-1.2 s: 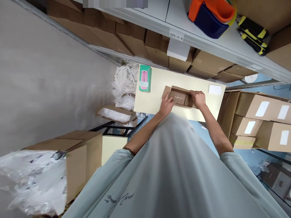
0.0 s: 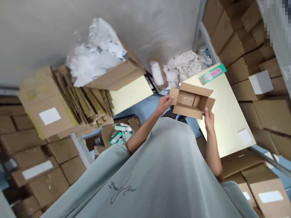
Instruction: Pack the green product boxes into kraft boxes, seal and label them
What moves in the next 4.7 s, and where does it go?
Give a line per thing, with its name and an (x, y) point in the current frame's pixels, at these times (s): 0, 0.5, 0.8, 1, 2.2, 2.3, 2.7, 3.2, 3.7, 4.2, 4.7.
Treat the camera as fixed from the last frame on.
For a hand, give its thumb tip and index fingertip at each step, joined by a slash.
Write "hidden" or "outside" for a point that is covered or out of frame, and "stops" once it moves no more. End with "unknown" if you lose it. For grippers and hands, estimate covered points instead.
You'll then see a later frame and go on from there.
small kraft box: (191, 101) (138, 97) (108, 95) (107, 95) (71, 93) stops
clear plastic wrap: (82, 56) (82, 56) (82, 56) (82, 56) (67, 48) (63, 49) (52, 62) (35, 56) outside (64, 83) (113, 92)
left hand: (175, 96)/(174, 99) (121, 102)/(126, 104) (97, 101)/(101, 104) (97, 99)/(100, 102) (65, 71)/(70, 66) (55, 70)/(62, 67) (27, 88)/(37, 84) (3, 83)/(16, 83) outside (37, 104)/(45, 108) (99, 99)/(104, 100)

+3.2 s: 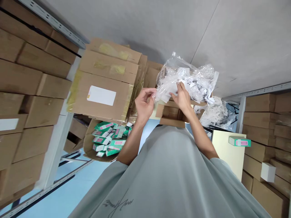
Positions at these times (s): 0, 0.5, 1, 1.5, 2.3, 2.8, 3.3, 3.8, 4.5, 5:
small kraft box: (173, 115) (173, 115) (173, 115) (173, 115) (173, 115) (174, 115) (198, 133) (237, 176) (237, 177) (233, 174)
clear plastic wrap: (173, 76) (164, 62) (182, 111) (176, 113) (175, 113) (174, 114) (196, 131) (235, 173) (242, 181) (244, 179)
left hand: (157, 94)/(156, 92) (142, 95)/(142, 92) (157, 116)/(161, 124) (166, 114)/(170, 117) (170, 115)/(171, 115) (158, 112)/(157, 111) (183, 121)/(179, 122) (226, 152)/(222, 150) (235, 162)/(234, 160) (231, 148)/(233, 139)
right hand: (171, 91)/(173, 83) (171, 87)/(170, 82) (186, 121)/(188, 108) (182, 118)/(183, 118) (180, 115)/(179, 115) (187, 116)/(189, 119) (208, 143)/(203, 148) (240, 190)/(229, 188) (242, 194)/(232, 190) (249, 201)/(242, 197)

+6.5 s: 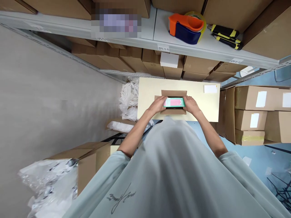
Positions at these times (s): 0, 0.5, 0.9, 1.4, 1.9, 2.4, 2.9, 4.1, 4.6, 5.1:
small kraft box: (174, 102) (174, 102) (174, 102) (173, 102) (173, 105) (136, 141) (109, 179) (114, 175) stops
green product box: (174, 102) (173, 102) (173, 102) (173, 102) (173, 104) (136, 141) (109, 180) stops
clear plastic wrap: hidden hidden hidden hidden hidden hidden (37, 197) (16, 209) outside outside
left hand: (164, 108)/(169, 99) (163, 105)/(167, 101) (165, 105)/(168, 101) (159, 103)/(156, 101) (156, 106)/(155, 105) (120, 159)/(119, 158) (103, 204)/(104, 204) outside outside outside
right hand: (186, 107)/(183, 100) (182, 104)/(181, 99) (181, 103)/(180, 101) (188, 104)/(190, 103) (188, 106)/(193, 111) unknown

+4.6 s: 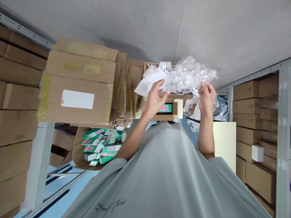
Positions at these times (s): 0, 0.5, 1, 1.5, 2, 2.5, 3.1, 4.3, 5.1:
small kraft box: (164, 110) (164, 110) (164, 110) (164, 110) (164, 110) (164, 110) (172, 120) (225, 160) (226, 158)
green product box: (165, 108) (165, 108) (165, 108) (165, 108) (165, 108) (165, 108) (172, 119) (218, 154) (218, 154)
clear plastic wrap: (196, 76) (164, 109) (161, 109) (160, 108) (161, 108) (160, 110) (172, 120) (217, 153) (217, 153)
left hand: (170, 92)/(166, 80) (153, 111)/(153, 110) (155, 109)/(157, 104) (154, 109)/(157, 108) (156, 108)/(159, 108) (142, 110)/(138, 103) (158, 114)/(157, 115) (226, 154)/(226, 154) (223, 151)/(233, 144)
right hand: (203, 81)/(200, 87) (174, 114)/(176, 106) (167, 113)/(166, 106) (165, 110)/(163, 108) (168, 109)/(165, 108) (176, 110)/(179, 108) (187, 126)/(186, 127) (227, 173)/(225, 169) (223, 166)/(230, 168)

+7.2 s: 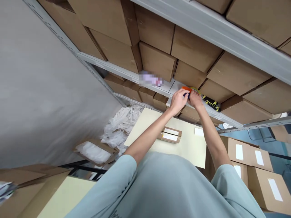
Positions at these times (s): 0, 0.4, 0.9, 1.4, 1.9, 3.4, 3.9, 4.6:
orange and blue tape dispenser: (189, 93) (189, 93) (178, 111) (171, 121) (169, 127) (177, 141) (175, 134) (174, 134)
left hand: (187, 93)/(190, 92) (179, 104)/(182, 103) (172, 121)/(172, 119) (164, 131)/(165, 129) (164, 123)/(166, 119) (154, 129)/(153, 131) (156, 128)/(155, 129) (162, 130)/(160, 132)
right hand: (185, 97)/(189, 92) (187, 98)/(191, 93) (173, 118)/(174, 114) (166, 126)/(167, 126) (164, 136)/(167, 130) (176, 146)/(181, 146) (173, 137)/(178, 139) (172, 137)/(177, 140)

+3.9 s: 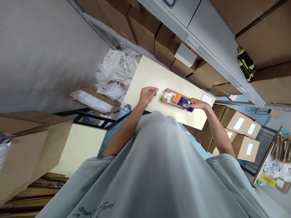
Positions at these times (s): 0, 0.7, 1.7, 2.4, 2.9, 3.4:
orange and blue tape dispenser: (184, 102) (182, 102) (205, 113) (194, 113) (213, 76) (219, 41)
left hand: (159, 91)/(158, 91) (165, 93)/(163, 94) (167, 95)/(165, 94) (165, 96)/(165, 95) (203, 80)/(206, 69) (201, 77)/(207, 65)
right hand: (182, 107)/(185, 108) (180, 106)/(184, 109) (203, 118)/(206, 120) (189, 114)/(190, 113) (209, 82)/(212, 76) (217, 50)/(221, 42)

